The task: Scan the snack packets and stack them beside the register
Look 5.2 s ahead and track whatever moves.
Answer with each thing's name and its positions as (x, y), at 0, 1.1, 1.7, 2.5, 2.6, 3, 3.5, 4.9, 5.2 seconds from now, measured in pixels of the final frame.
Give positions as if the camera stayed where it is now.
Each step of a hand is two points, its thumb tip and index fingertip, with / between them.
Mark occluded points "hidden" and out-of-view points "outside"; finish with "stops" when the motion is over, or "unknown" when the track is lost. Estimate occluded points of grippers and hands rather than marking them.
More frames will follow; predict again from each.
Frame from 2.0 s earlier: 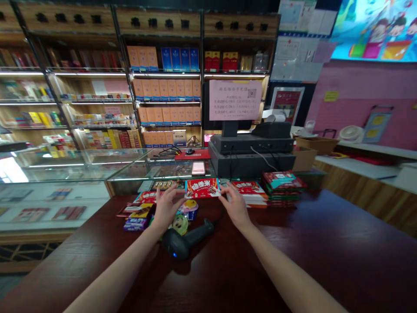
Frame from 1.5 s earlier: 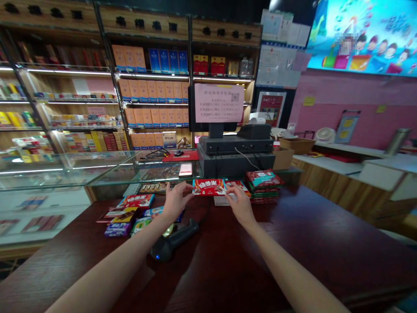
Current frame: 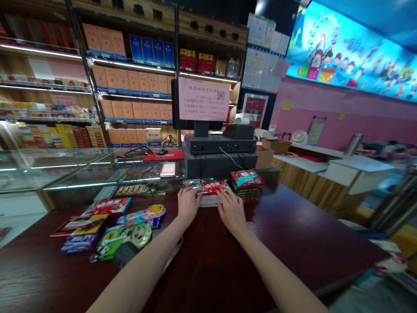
red snack packet with blue ends: (109, 206) (109, 206) (109, 206) (109, 206) (109, 206) (109, 206) (109, 206) (115, 204) (121, 201)
left hand: (200, 195)/(202, 192) (196, 198)/(201, 185) (195, 198)/(200, 184) (166, 199)/(174, 190) (160, 200)/(167, 191) (132, 203)/(139, 197) (100, 204)/(105, 201) (92, 201)/(97, 201) (99, 201)/(104, 199)
right hand: (221, 203)/(216, 192) (223, 203)/(217, 192) (222, 202)/(217, 191) (194, 204)/(188, 195) (189, 204)/(183, 196) (167, 206)/(162, 199) (140, 207)/(138, 203) (130, 208)/(126, 198) (139, 208)/(134, 197)

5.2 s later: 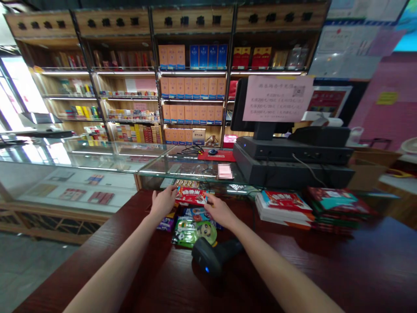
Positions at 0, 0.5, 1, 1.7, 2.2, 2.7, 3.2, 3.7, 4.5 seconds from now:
red snack packet with blue ends: (191, 195) (209, 196) (215, 196) (216, 198) (218, 199) (222, 201) (222, 205) (222, 209) (219, 208)
left hand: (175, 190)/(176, 189) (190, 197)/(193, 193) (197, 206)/(198, 195) (195, 208)/(197, 197) (197, 209)/(200, 202) (201, 211)/(202, 195) (204, 212)/(204, 192) (203, 213)/(208, 194) (201, 213)/(207, 194)
right hand: (206, 205)/(201, 193) (228, 211)/(223, 195) (236, 216)/(232, 197) (240, 215)/(235, 200) (240, 213)/(235, 205) (243, 209)/(239, 203) (245, 207)/(240, 205) (243, 208)/(238, 208) (244, 208)/(241, 200)

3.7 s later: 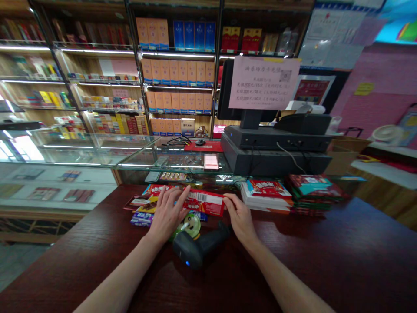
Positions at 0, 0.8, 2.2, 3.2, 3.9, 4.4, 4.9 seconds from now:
red snack packet with blue ends: (204, 202) (201, 201) (178, 188) (179, 188) (180, 188) (188, 191) (195, 197)
black handheld barcode scanner: (197, 246) (197, 246) (199, 232) (198, 231) (194, 248) stops
left hand: (185, 206)/(189, 186) (184, 206)/(188, 186) (166, 198)/(164, 179) (167, 198)/(166, 178) (168, 198)/(166, 178) (173, 201)/(175, 181) (180, 204)/(181, 185)
right hand: (226, 198)/(221, 198) (227, 199)/(225, 191) (206, 245)/(200, 221) (204, 244)/(201, 222) (204, 263)/(195, 237) (214, 213)/(212, 194) (213, 212)/(213, 192)

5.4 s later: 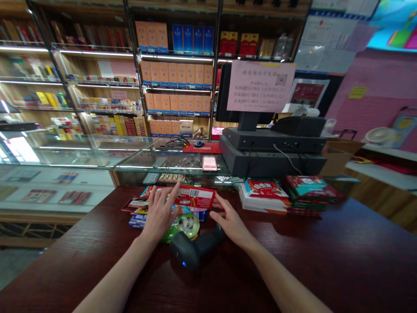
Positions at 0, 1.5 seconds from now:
red snack packet with blue ends: (195, 197) (214, 184)
left hand: (178, 203)/(179, 183) (191, 204)/(194, 192)
right hand: (211, 212)/(213, 192) (232, 201)/(234, 191)

